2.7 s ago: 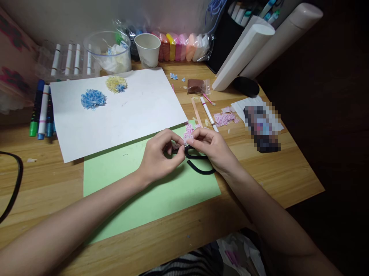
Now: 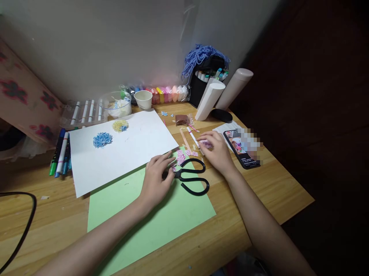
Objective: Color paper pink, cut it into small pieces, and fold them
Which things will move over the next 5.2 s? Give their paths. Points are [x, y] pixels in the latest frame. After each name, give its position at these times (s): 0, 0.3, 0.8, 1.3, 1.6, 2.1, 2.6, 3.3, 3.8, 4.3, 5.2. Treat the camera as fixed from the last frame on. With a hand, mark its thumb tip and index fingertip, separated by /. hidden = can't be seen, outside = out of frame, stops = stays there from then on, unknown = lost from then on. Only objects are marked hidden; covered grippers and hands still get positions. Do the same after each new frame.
left hand: [171, 168]/[178, 159] [171, 169]/[179, 161] [173, 166]/[173, 165] [173, 165]/[173, 170] [172, 166]/[173, 170] [175, 168]/[174, 170] [173, 166]/[172, 170] [175, 167]/[172, 170] [175, 167]/[173, 170] [172, 167]/[171, 169] [171, 167]/[173, 165]
right hand: [201, 143]/[197, 141] [179, 150]/[177, 150] [179, 160]/[181, 162] [174, 164]/[177, 167] [175, 162]/[178, 165] [175, 164]/[178, 167] [175, 167]/[174, 167] [176, 166]/[175, 168] [176, 167]/[175, 169] [176, 164]/[176, 167] [177, 166]/[168, 164]

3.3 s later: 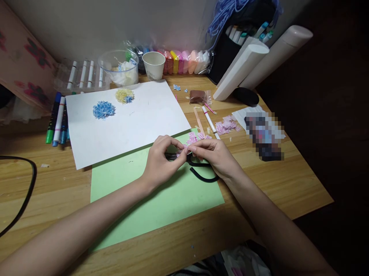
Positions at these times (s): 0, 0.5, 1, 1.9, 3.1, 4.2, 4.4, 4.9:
right hand: [189, 148]/[186, 150] [188, 149]/[186, 151] [189, 146]/[188, 150] [189, 149]/[180, 144] [188, 149]/[182, 147] stops

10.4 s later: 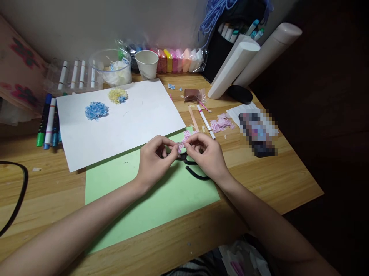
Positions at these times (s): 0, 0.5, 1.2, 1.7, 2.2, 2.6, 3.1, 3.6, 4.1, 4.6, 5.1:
small pink paper piece: [183, 145] [187, 141] [225, 118] hidden hidden hidden hidden hidden hidden hidden hidden
small pink paper piece: hidden hidden hidden [184, 144] [185, 144] [183, 146] [181, 148] [182, 147] [183, 145] [181, 149] [180, 150]
right hand: [184, 144]/[186, 147] [186, 140]/[188, 144] [228, 117]/[225, 118] [183, 143]/[184, 145] [184, 143]/[186, 145] [184, 145]/[187, 145] [183, 148]/[184, 146] [186, 145]/[187, 148] [187, 142]/[188, 145] [186, 148]/[186, 151] [185, 149]/[183, 153]

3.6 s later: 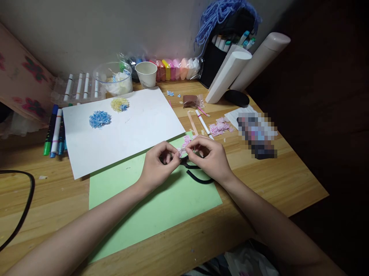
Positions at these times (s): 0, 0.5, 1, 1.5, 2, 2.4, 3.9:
small pink paper piece: [182, 152] [183, 149] [181, 153] [180, 154] [179, 154] [181, 152] [217, 126]
left hand: [180, 154]/[177, 157] [177, 153]/[176, 154] [180, 151]/[176, 154] [178, 152]/[177, 155] [177, 149]/[174, 154] [179, 151]/[176, 155] [165, 142]/[168, 143]
right hand: [186, 149]/[187, 153] [187, 147]/[188, 150] [186, 152]/[186, 155] [185, 153]/[184, 158] [182, 152]/[183, 149] [183, 148]/[186, 152] [222, 124]/[216, 123]

